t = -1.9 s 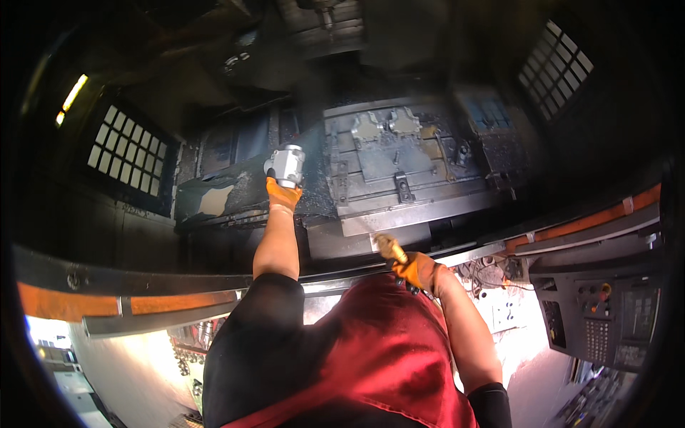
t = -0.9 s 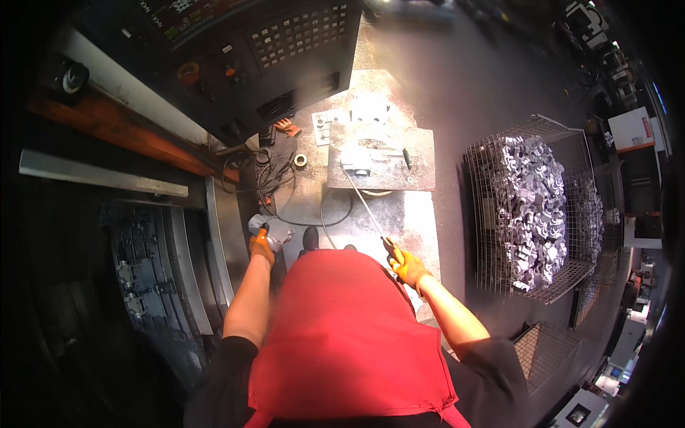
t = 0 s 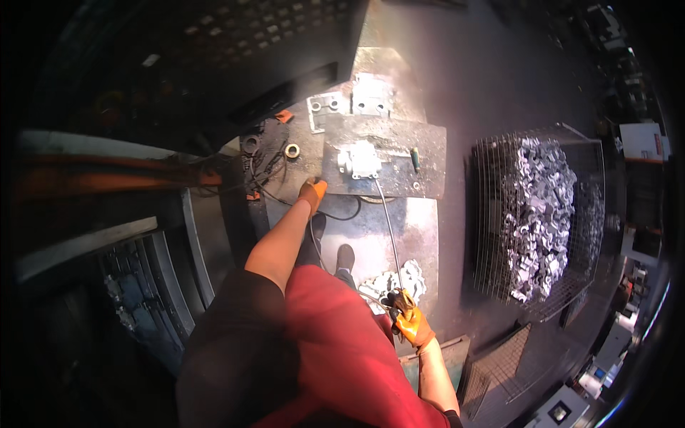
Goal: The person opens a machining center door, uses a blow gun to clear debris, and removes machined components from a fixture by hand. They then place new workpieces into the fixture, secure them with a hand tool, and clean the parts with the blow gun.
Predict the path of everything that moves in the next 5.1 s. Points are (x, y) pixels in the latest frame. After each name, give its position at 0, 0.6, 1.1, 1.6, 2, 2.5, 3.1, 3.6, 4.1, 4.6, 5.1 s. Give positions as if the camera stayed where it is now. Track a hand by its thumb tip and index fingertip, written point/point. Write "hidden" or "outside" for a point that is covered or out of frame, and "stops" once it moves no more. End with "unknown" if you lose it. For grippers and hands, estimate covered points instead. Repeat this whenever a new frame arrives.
brass blow gun with long nozzle: (402, 299) (263, 272) (111, 206) hidden hidden hidden hidden hidden hidden hidden hidden
steel combination wrench: (120, 244) (120, 244) (120, 244) (120, 244) (125, 243) (105, 257) (136, 292) (134, 277) (133, 284) (128, 278) (146, 288)
machined aluminum housing: (106, 281) (106, 281) (106, 281) (114, 273) (119, 268) (118, 270) (119, 267) (119, 269) (119, 269) (121, 267) (101, 248)
left hand: (324, 179)/(325, 179) (171, 322)/(172, 316) (152, 305)/(151, 300) (102, 276)/(105, 278) (104, 267)/(107, 269) (103, 267)/(107, 269) (105, 266)/(107, 267) (105, 268)/(107, 267) (105, 267)/(108, 267) (109, 265)/(113, 263) (96, 251)/(95, 252)
right hand: (394, 318)/(393, 299) (279, 284)/(280, 268) (115, 227)/(120, 206) (139, 258)/(143, 246) (117, 247)/(117, 236) (97, 248)/(100, 242) (143, 282)/(143, 275) (152, 281)/(152, 276) (147, 284)/(149, 277) (146, 276)/(149, 271) (170, 291)/(175, 287)

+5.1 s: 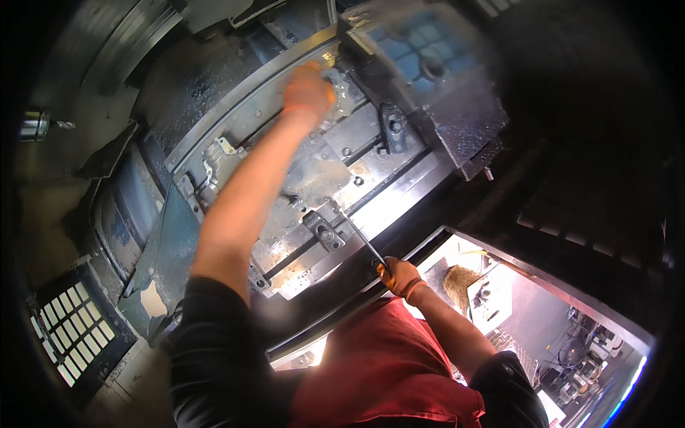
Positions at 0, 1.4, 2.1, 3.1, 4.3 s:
steel combination wrench: (362, 236) (276, 221) (286, 221) (366, 145) (366, 145)
machined aluminum housing: (221, 163) (230, 171) (227, 162) (235, 292) (176, 331)
left hand: (328, 83)/(313, 75) (233, 137)/(228, 132) (233, 136)/(229, 135) (216, 284)/(224, 288) (191, 335)/(174, 334)
right hand: (382, 270)/(383, 268) (297, 249)/(303, 247) (308, 257)/(315, 254) (305, 289)/(311, 276) (406, 282)/(405, 270)

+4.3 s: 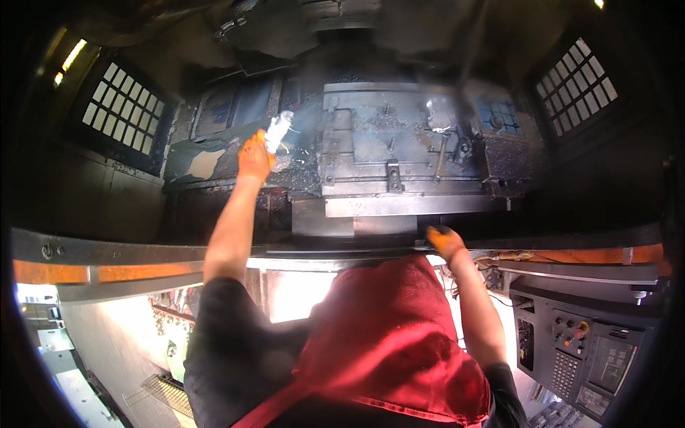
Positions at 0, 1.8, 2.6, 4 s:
brass blow gun with long nozzle: hidden (417, 302) (362, 265) (355, 265)
machined aluminum housing: (278, 132) (293, 189) (275, 180) (270, 193)
left hand: (272, 151)/(265, 138) (289, 211)/(287, 199) (264, 186)/(275, 179) (261, 201)/(267, 197)
right hand: (430, 231)/(430, 233) (419, 332)/(421, 333) (373, 291)/(373, 286) (360, 289)/(364, 283)

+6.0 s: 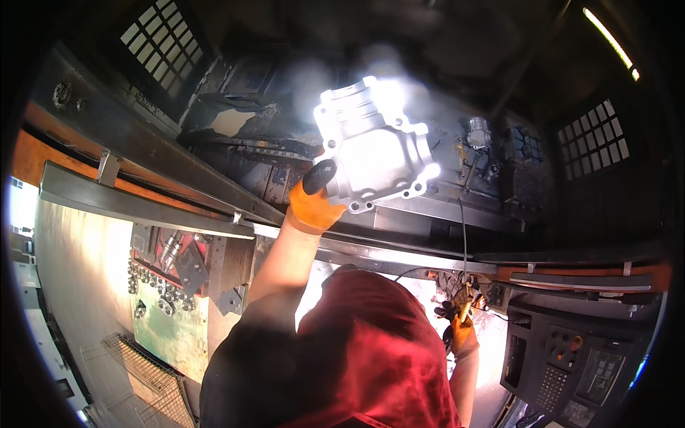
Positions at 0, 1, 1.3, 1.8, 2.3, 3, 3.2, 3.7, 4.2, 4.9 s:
brass blow gun with long nozzle: (466, 297) (385, 244) (382, 224) (398, 238) (401, 242) (398, 248) (395, 236) (418, 225) (426, 252) (425, 239)
machined aluminum housing: (375, 144) (279, 150) (297, 152) (308, 147) (296, 146) (298, 154) (304, 160) (322, 165) (337, 175) (327, 187)
left hand: (355, 179)/(345, 149) (278, 156)/(273, 148) (294, 163)/(289, 150) (298, 155)/(294, 148) (288, 155)/(290, 149) (285, 160)/(291, 157) (292, 165)/(295, 167) (308, 171)/(318, 163) (328, 184)/(334, 172) (313, 194)/(321, 187)
right hand: (454, 315)/(449, 310) (398, 267)/(395, 267) (386, 251)/(387, 252) (403, 269)/(404, 266) (407, 272)/(407, 268) (400, 273)/(400, 272) (397, 263)/(399, 262) (418, 248)/(415, 244) (422, 276)/(421, 277) (414, 265)/(414, 258)

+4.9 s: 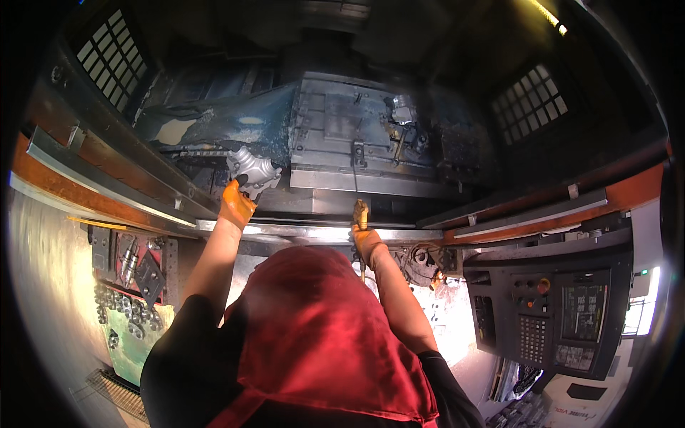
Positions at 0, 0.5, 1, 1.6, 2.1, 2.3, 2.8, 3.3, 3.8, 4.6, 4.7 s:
brass blow gun with long nozzle: (361, 213) (353, 200) (348, 215) (334, 230) (331, 216) (332, 218) (324, 201) (408, 243) hidden hidden hidden
machined aluminum housing: (254, 170) (245, 178) (245, 173) (245, 142) (235, 140) (232, 146) (260, 154) (262, 130) (276, 104) (256, 108) (258, 109)
left hand: (242, 178)/(249, 171) (240, 181)/(245, 173) (239, 171)/(246, 164) (236, 152)/(240, 145) (230, 152)/(228, 142) (226, 156)/(225, 147) (245, 158)/(249, 153) (247, 148)/(247, 133) (265, 141)/(265, 100) (259, 159)/(230, 123) (256, 157)/(231, 122)
right hand: (354, 239)/(354, 233) (348, 218)/(347, 223) (350, 238)/(352, 236) (353, 241)/(344, 249) (339, 244)/(337, 242) (339, 244)/(338, 243) (330, 226)/(332, 227) (407, 263)/(407, 256) unknown

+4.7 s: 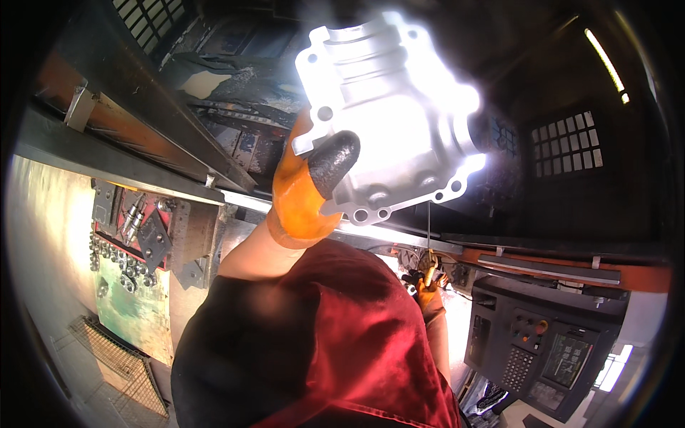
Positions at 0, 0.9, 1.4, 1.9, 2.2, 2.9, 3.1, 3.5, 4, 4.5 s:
brass blow gun with long nozzle: hidden hidden (387, 241) (390, 236) (403, 212) (393, 203) (395, 217) (407, 259) (403, 283) (484, 267)
machined aluminum housing: (387, 123) (341, 97) (302, 115) (293, 125) (320, 140) (290, 173) (308, 164) (316, 145) (346, 163) (351, 183)
left hand: (370, 183)/(346, 127) (312, 122)/(321, 105) (298, 121)/(296, 111) (292, 136)/(293, 122) (305, 147)/(309, 132) (283, 172)/(291, 171) (299, 163)/(309, 158) (308, 148)/(310, 140) (325, 163)/(329, 167) (341, 185)/(343, 183)

